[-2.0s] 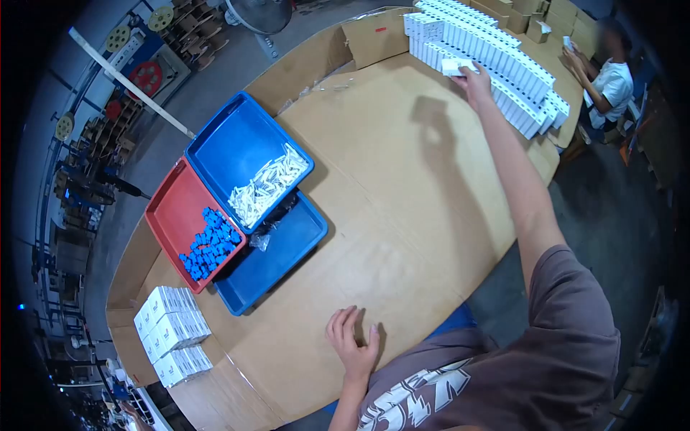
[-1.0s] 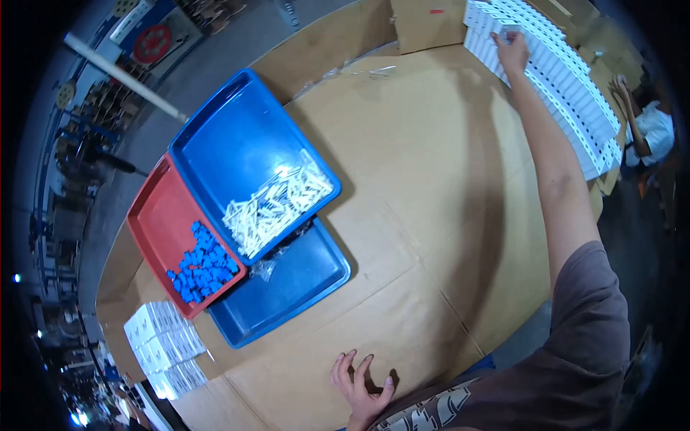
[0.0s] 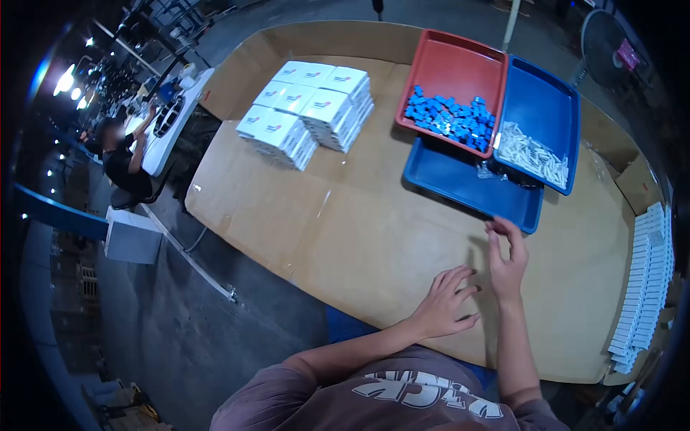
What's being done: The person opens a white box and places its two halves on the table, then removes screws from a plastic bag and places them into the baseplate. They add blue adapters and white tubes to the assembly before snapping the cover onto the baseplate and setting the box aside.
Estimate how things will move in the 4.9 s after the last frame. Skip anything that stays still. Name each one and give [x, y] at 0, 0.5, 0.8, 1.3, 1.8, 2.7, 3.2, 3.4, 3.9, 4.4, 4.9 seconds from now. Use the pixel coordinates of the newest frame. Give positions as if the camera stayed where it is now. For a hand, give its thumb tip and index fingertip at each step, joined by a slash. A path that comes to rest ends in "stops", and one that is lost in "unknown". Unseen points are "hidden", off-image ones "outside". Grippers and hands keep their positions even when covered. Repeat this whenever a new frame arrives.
white box baseplate: [291, 74] [291, 74] [291, 74] [287, 73] [273, 54] [448, 310] [449, 392] [448, 411] [441, 413] [441, 375] [445, 367]
white box cover with logo: [291, 71] [291, 71] [291, 71] [288, 71] [273, 48] [455, 312] [457, 392] [456, 412] [449, 415] [449, 379] [451, 370]
left hand: [476, 314]/[479, 288] [292, 235]/[284, 221] [271, 231]/[254, 220] [266, 232]/[254, 222] [265, 230]/[255, 222] [416, 294]/[441, 276] [451, 384]/[469, 337] [447, 403]/[467, 357] [440, 401]/[460, 377] [442, 361]/[459, 346] [444, 350]/[462, 339]
right hand: [494, 234]/[495, 221] [401, 108]/[400, 99] [328, 63]/[334, 58] [286, 75]/[308, 72] [280, 51]/[282, 38] [493, 267]/[455, 267] [459, 400]/[480, 357] [425, 425]/[475, 385] [413, 426]/[469, 380] [420, 397]/[465, 345] [433, 392]/[463, 342]

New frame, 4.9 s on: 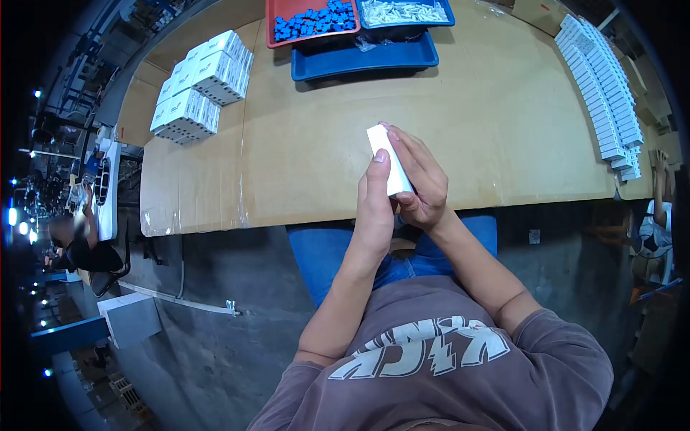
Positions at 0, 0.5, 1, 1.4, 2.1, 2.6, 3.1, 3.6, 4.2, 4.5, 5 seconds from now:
white box baseplate: [386, 161] [374, 157] [361, 151] [364, 157] [373, 160] [362, 173] [358, 195] [347, 174] [376, 188] [379, 192] [388, 177]
white box cover with logo: [396, 159] [384, 155] [369, 149] [371, 155] [382, 156] [370, 170] [372, 188] [359, 170] [391, 184] [395, 188] [403, 172]
left hand: [377, 150]/[403, 148] [370, 150]/[389, 142] [364, 143]/[346, 120] [367, 153]/[348, 122] [393, 183]/[358, 128] [361, 203]/[349, 140] [350, 212]/[353, 151] [334, 177]/[344, 141] [353, 164]/[392, 152] [362, 169]/[399, 161] [364, 167]/[399, 158]
right hand: [397, 200]/[390, 131] [395, 188]/[379, 130] [376, 174]/[369, 137] [385, 175]/[373, 141] [394, 157]/[374, 149] [370, 188]/[368, 152] [376, 201]/[370, 162] [377, 210]/[371, 159] [385, 221]/[379, 153] [389, 226]/[385, 159] [408, 210]/[394, 149]

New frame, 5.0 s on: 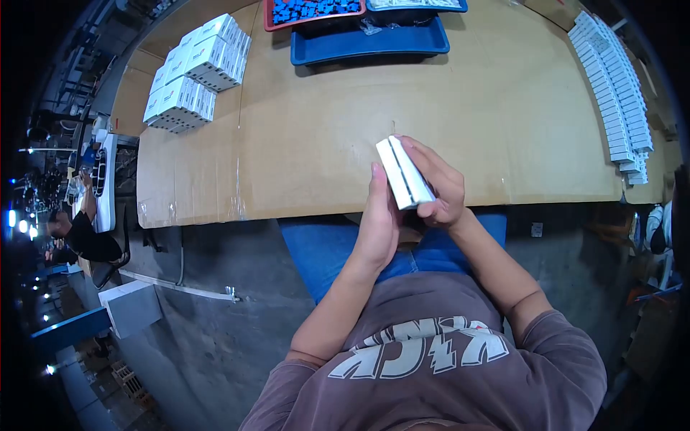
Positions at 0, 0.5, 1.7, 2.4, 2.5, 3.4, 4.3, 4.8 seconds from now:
white box baseplate: [396, 176] [352, 180] [347, 182] [370, 172] [368, 170] [368, 183] [388, 184] [374, 196]
white box cover with logo: [412, 171] [366, 173] [357, 169] [378, 170] [375, 168] [382, 181] [397, 182] [385, 193]
left hand: [369, 164]/[407, 154] [336, 164]/[363, 148] [337, 172]/[328, 143] [369, 168]/[357, 130] [366, 171]/[356, 132] [368, 196]/[359, 135] [415, 208]/[375, 142] [380, 216]/[362, 160]
right hand: [417, 215]/[402, 145] [388, 203]/[374, 166] [391, 186]/[370, 164] [382, 196]/[384, 153] [381, 200]/[380, 157] [410, 174]/[388, 154] [396, 181]/[385, 163] [388, 198]/[374, 170]

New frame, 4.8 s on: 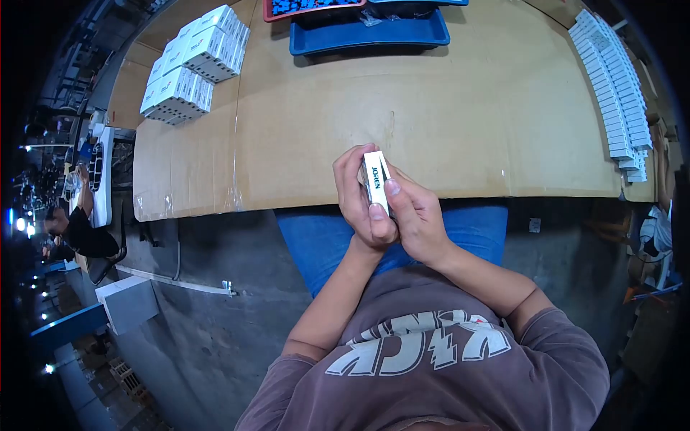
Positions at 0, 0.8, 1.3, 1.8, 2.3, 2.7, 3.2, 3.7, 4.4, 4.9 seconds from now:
white box baseplate: [374, 183] [364, 170] [386, 182] [367, 157] [365, 157] [362, 156] [363, 164] [380, 161] [361, 178] [359, 183]
white box cover with logo: [385, 180] [378, 163] [402, 179] [381, 150] [378, 153] [374, 152] [373, 157] [389, 156] [371, 167] [372, 181]
left hand: [380, 203]/[362, 146] [339, 158]/[369, 133] [371, 160]/[406, 152] [363, 154]/[375, 138] [364, 152]/[385, 148] [364, 153]/[382, 150] [364, 165]/[381, 155] [402, 192]/[361, 129] [351, 173]/[345, 136] [340, 200]/[351, 144]
right hand: [388, 185]/[373, 157] [380, 217]/[380, 144] [389, 220]/[387, 149] [416, 150]/[391, 122] [392, 177]/[386, 142] [389, 173]/[381, 145] [390, 180]/[380, 153] [393, 163]/[379, 145] [379, 189]/[371, 156] [392, 163]/[368, 171]

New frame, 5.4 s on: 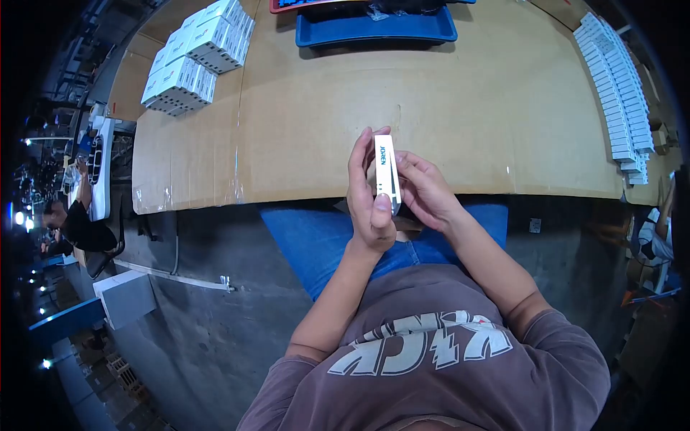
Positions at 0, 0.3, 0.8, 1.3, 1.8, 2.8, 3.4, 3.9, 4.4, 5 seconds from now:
white box baseplate: [384, 172] [383, 171] [374, 187] [381, 156] [393, 178] [368, 153] [377, 158] [372, 157] [389, 153] [374, 166]
white box cover with logo: [394, 171] [392, 169] [385, 183] [391, 153] [408, 175] [380, 150] [387, 154] [381, 152] [397, 149] [386, 162]
left hand: [385, 195]/[364, 128] [393, 190]/[364, 133] [373, 206]/[363, 150] [388, 180]/[361, 130] [374, 158]/[409, 151] [355, 147]/[372, 132] [376, 154]/[391, 154] [371, 155]/[383, 150] [399, 166]/[358, 120] [362, 162]/[370, 129]
right hand: [401, 154]/[382, 158] [390, 166]/[382, 152] [388, 187]/[371, 165] [391, 170]/[389, 146] [397, 210]/[396, 144] [407, 173]/[388, 141] [401, 178]/[396, 150] [400, 175]/[390, 150] [403, 160]/[393, 149] [390, 188]/[393, 154]

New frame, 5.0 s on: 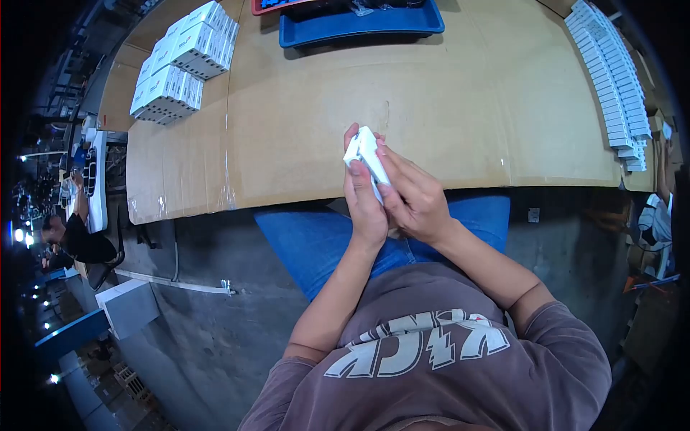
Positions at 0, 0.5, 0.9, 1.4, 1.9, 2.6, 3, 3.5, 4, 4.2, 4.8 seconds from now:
white box baseplate: [361, 166] [372, 171] [387, 176] [382, 165] [368, 181] [381, 184] [389, 181] [343, 145] [348, 103] [344, 79] [343, 76]
white box cover with logo: [373, 162] [386, 167] [401, 177] [392, 162] [382, 174] [390, 179] [409, 147] [407, 134] [402, 94] [396, 75] [394, 70]
left hand: [347, 164]/[356, 128] [365, 176]/[364, 127] [390, 207]/[385, 134] [403, 181]/[360, 126] [364, 197]/[355, 144] [344, 156]/[390, 147] [347, 156]/[390, 151] [323, 151]/[315, 132] [369, 147]/[359, 116] [362, 113]/[353, 90] [360, 112]/[350, 91]
right hand: [379, 188]/[380, 153] [405, 159]/[389, 139] [417, 148]/[378, 160] [394, 157]/[378, 153] [385, 178]/[366, 156] [387, 216]/[374, 152] [411, 184]/[402, 122] [416, 156]/[416, 144] [403, 125]/[403, 105] [394, 92]/[395, 80] [376, 10]/[383, 8]

